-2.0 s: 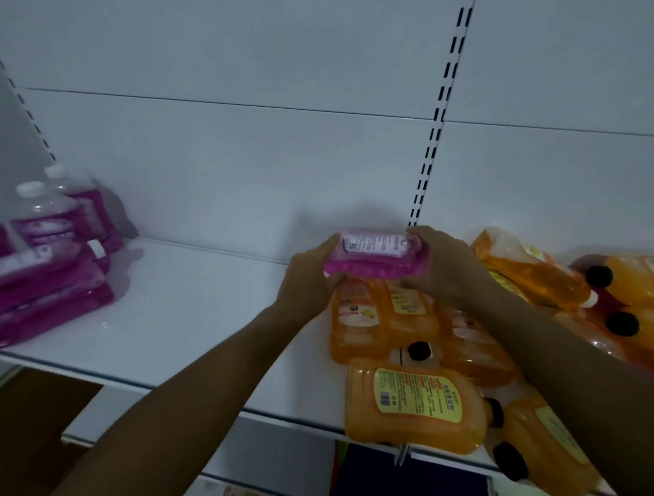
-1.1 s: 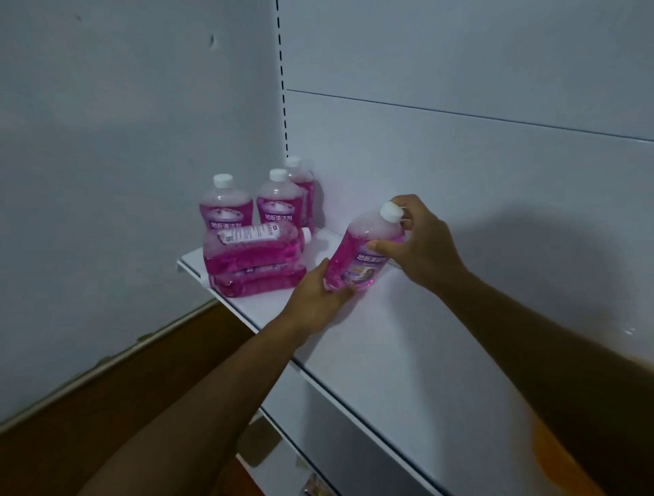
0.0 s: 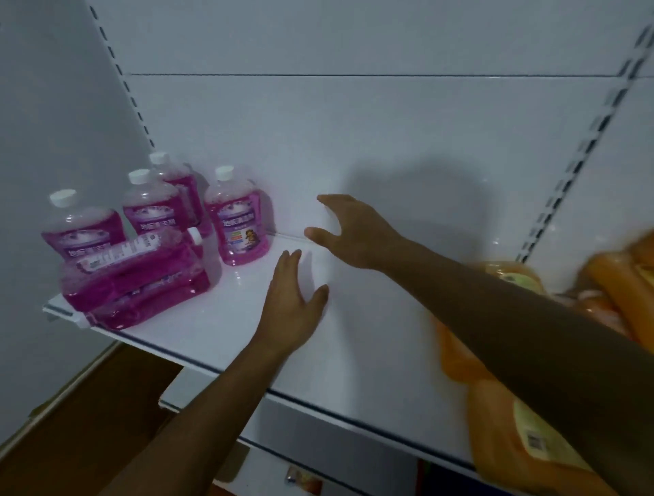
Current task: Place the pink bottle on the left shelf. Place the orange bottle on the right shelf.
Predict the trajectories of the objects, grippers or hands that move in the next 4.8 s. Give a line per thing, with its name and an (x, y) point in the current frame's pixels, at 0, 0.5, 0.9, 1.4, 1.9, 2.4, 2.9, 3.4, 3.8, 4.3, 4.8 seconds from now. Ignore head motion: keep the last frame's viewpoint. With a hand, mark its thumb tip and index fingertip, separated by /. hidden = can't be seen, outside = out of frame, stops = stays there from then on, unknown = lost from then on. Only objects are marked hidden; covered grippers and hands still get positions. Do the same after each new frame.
orange bottle with black cap: (526, 440) (526, 440) (526, 440) (548, 429) (524, 400) (649, 421) outside hidden hidden hidden outside
left hand: (329, 278)/(298, 244) (538, 346)/(512, 297) (637, 462)/(593, 363) outside/(577, 406) (564, 443)/(555, 408) outside outside unknown
right hand: (306, 227)/(320, 191) (529, 303)/(537, 256) (596, 382)/(587, 325) (633, 480)/(620, 393) (599, 477)/(606, 369) outside outside unknown

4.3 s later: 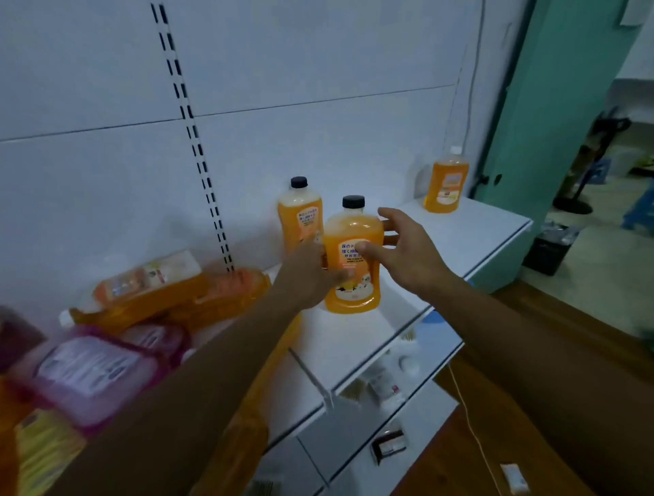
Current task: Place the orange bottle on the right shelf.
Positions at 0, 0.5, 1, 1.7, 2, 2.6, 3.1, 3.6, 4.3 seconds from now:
orange bottle with black cap: (353, 258) (317, 234) (317, 234) (317, 234) (317, 234) (317, 234) hidden hidden hidden
pink bottle with white cap: (87, 376) (87, 376) (87, 376) (118, 371) (121, 372) (105, 322) outside hidden hidden
left hand: (357, 267)/(348, 249) (320, 246)/(313, 241) (299, 257)/(269, 238) (92, 400)/(70, 357) (107, 413)/(77, 345) (103, 362)/(37, 309) outside unknown
right hand: (358, 240)/(376, 205) (321, 226)/(323, 200) (314, 221)/(316, 181) (172, 354)/(130, 308) (159, 371)/(104, 338) (122, 351)/(99, 287) outside unknown

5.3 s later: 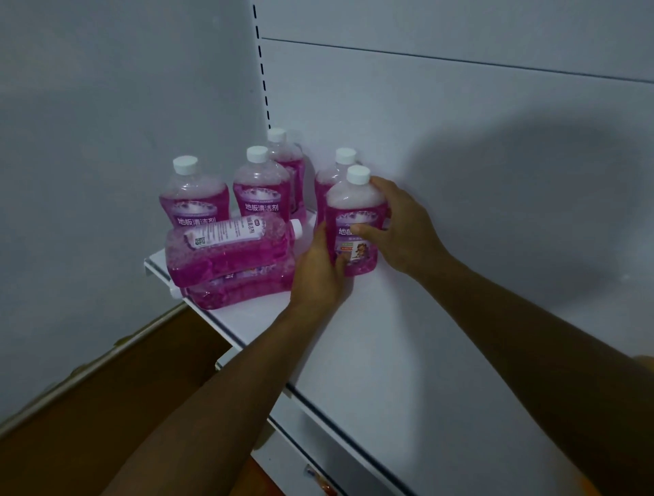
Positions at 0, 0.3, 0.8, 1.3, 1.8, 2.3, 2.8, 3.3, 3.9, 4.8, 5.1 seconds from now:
orange bottle with white cap: (649, 487) (649, 487) (649, 487) (646, 467) (625, 487) outside outside hidden hidden hidden hidden
left hand: (342, 255)/(337, 222) (367, 266)/(344, 244) (477, 365)/(426, 299) outside/(638, 425) outside/(599, 467) outside outside unknown
right hand: (349, 227)/(366, 181) (360, 229)/(391, 177) (489, 316)/(504, 255) outside outside outside outside unknown

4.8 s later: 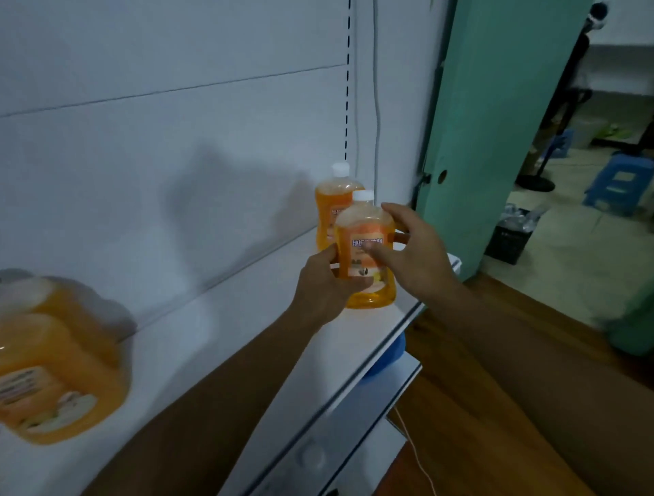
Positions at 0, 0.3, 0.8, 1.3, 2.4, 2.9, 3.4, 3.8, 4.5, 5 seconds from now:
orange bottle with white cap: (365, 252) (395, 230) stops
orange bottle with black cap: outside outside outside outside outside (69, 443) (54, 435) stops
left hand: (374, 275)/(355, 247) (403, 256)/(381, 231) (379, 271)/(351, 247) (118, 469)/(102, 422) outside (54, 484)/(50, 423) outside outside unknown
right hand: (362, 243)/(381, 203) (396, 225)/(412, 187) (381, 216)/(396, 164) outside outside outside/(12, 370) outside outside outside outside

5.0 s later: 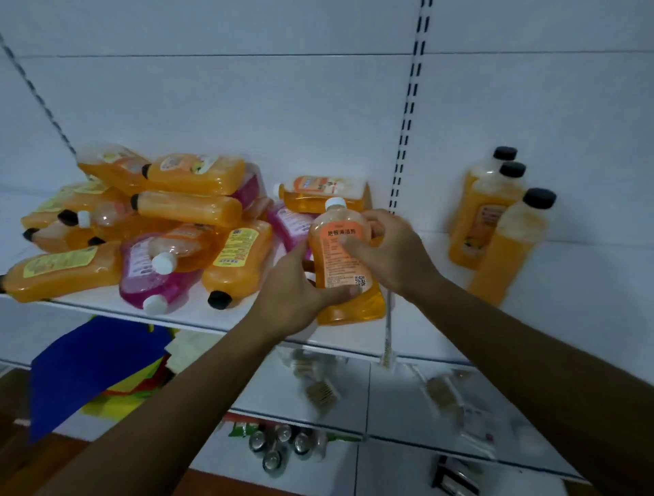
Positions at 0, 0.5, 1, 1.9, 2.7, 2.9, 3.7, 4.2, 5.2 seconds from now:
orange bottle with white cap: (344, 264) (494, 317) outside outside outside stops
orange bottle with white cap: (325, 193) (325, 193) (325, 193) (325, 193) (325, 193) (325, 193) (325, 193) (326, 196) (475, 318)
left hand: (361, 284)/(331, 238) (507, 360)/(473, 273) outside outside (527, 355)/(493, 312) (415, 342)/(384, 304) (304, 240)/(290, 211) (325, 201)/(294, 180) (475, 285)/(444, 205)
right hand: (340, 233)/(354, 214) (504, 286)/(535, 256) outside outside (555, 341)/(551, 291) (427, 337)/(434, 290) (336, 241)/(354, 207) (340, 207)/(358, 175) (480, 358)/(510, 333)

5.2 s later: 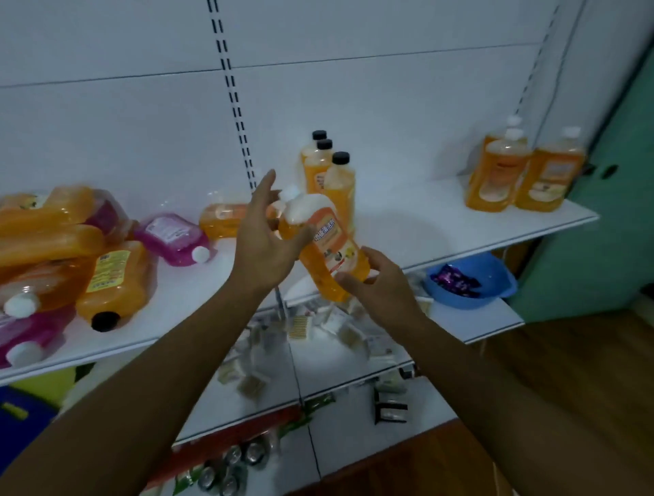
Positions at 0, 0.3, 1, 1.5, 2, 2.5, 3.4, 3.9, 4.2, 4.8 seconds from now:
orange bottle with white cap: (324, 245) (444, 253) (545, 197) (541, 184) (539, 183) stops
orange bottle with white cap: (227, 220) (227, 220) (227, 220) (227, 220) (227, 220) (227, 220) (227, 220) (227, 220) (254, 218) (263, 229)
left hand: (313, 221)/(276, 173) (466, 235)/(439, 203) (560, 181)/(550, 152) (556, 171)/(546, 141) (554, 169)/(545, 138) (551, 176)/(546, 145) (275, 249)/(266, 239) (248, 230)/(239, 215) (247, 237)/(237, 206) (259, 248)/(254, 214)
right hand: (335, 270)/(349, 248) (454, 287)/(467, 270) (533, 212)/(552, 212) (533, 199)/(553, 200) (535, 207)/(557, 203) (526, 222)/(541, 211) (267, 278)/(278, 249) (258, 238)/(269, 203) (257, 237)/(269, 198) (251, 237)/(287, 197)

